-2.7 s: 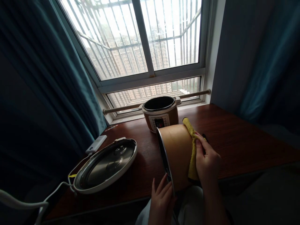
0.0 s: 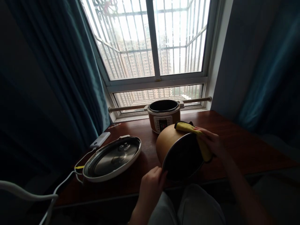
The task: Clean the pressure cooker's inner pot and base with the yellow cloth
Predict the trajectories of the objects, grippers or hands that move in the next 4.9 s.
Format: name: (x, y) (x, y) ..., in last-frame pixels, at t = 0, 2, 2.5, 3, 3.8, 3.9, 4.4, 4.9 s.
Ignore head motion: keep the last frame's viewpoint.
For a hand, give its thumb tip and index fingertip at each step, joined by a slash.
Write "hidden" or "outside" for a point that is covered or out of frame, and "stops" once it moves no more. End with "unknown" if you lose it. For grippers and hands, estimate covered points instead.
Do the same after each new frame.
gold inner pot: (180, 152) (182, 147) (183, 148) (184, 148) (184, 151) (181, 150) (178, 146) (177, 146)
yellow cloth: (196, 136) (158, 155) (165, 150) (171, 146) (174, 144) (176, 145) (176, 170) (177, 173)
left hand: (166, 171)/(164, 180) (152, 173)/(153, 171) unknown
right hand: (200, 135)/(195, 131) (164, 157)/(165, 161) (193, 137)/(197, 129) (192, 139)/(185, 139) (191, 141)/(185, 142) (191, 141)/(186, 142) (191, 141)/(185, 142) (194, 144)/(187, 146)

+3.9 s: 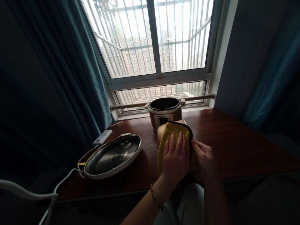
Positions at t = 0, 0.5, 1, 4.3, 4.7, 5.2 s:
gold inner pot: (180, 150) (177, 146) (176, 145) (171, 145) (171, 144) (172, 147)
yellow cloth: (174, 145) (174, 170) (175, 173) (169, 174) (172, 169) (161, 164)
left hand: (187, 152)/(186, 135) (159, 154)/(154, 144) (163, 162)/(156, 152) (157, 161)/(151, 152) (165, 163)/(154, 154) (170, 169)/(162, 157)
right hand: (190, 141)/(186, 142) (190, 141)/(184, 141) (194, 144)/(187, 146) (184, 149)/(180, 146) (182, 152)/(177, 148) (183, 152)/(178, 150)

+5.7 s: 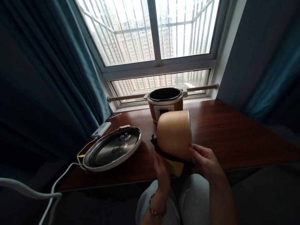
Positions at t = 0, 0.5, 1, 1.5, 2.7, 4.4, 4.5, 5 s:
gold inner pot: (175, 136) (174, 137) (174, 141) (179, 150) (176, 166) (174, 165) (175, 165) (177, 168)
yellow cloth: (171, 162) (170, 155) (162, 162) (158, 155) (170, 173) (163, 196) (161, 186) (172, 176)
left hand: (158, 154)/(154, 146) (180, 167)/(184, 156) (152, 152)/(148, 140) (156, 147)/(162, 135) (175, 187)/(187, 173) (159, 193)/(151, 175) (170, 197)/(166, 177) (148, 161)/(142, 148)
right hand: (189, 149)/(184, 144) (186, 150)/(182, 145) (182, 153)/(179, 146) (188, 168)/(188, 163) unknown

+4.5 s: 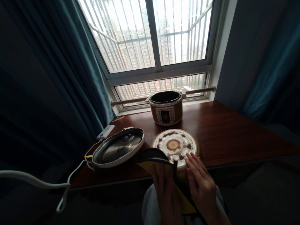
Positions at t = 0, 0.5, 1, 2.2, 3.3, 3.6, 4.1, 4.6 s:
gold inner pot: (176, 157) (177, 158) (174, 160) (176, 161) (175, 161) (175, 159) (177, 159) (191, 153)
yellow cloth: (164, 176) (174, 165) (191, 156) (201, 170) (198, 180) (188, 170) (188, 166) (193, 182)
left hand: (172, 186)/(168, 168) (153, 154)/(146, 143) (155, 154)/(151, 148) (152, 154)/(147, 149) (147, 160)/(147, 155) (149, 171)/(153, 172) (145, 173)/(152, 170) (148, 171)/(161, 161)
right hand: (192, 172)/(186, 159) (167, 185)/(165, 166) (181, 143)/(180, 137) (205, 168)/(201, 159) (199, 194)/(198, 176) (187, 193)/(181, 175) (192, 177)/(187, 161) (186, 199)/(180, 189)

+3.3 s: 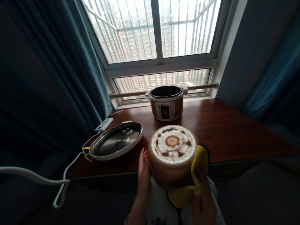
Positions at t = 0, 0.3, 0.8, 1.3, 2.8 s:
gold inner pot: (173, 156) (172, 154) (175, 155) (189, 149) (238, 130)
yellow cloth: (195, 176) (186, 167) (186, 162) (190, 178) (260, 128)
left hand: (144, 155)/(145, 149) (146, 165)/(150, 166) (143, 167)/(150, 164) (145, 166)/(158, 156) (201, 147)/(200, 132)
right hand: (195, 190)/(196, 172) (184, 189)/(178, 171) (190, 174)/(186, 158) (182, 194)/(176, 184) (257, 114)/(264, 108)

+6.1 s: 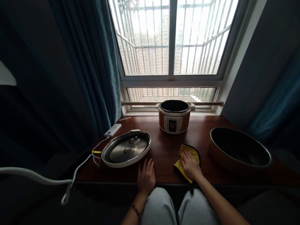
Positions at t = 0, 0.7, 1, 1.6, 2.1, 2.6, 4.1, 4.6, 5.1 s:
yellow cloth: hidden (185, 161) (185, 161) (186, 159) (191, 101) (175, 119) (205, 129) (192, 114) (176, 112)
pressure cooker base: (174, 117) (174, 117) (174, 117) (174, 117) (174, 117) (173, 118) (176, 136) stops

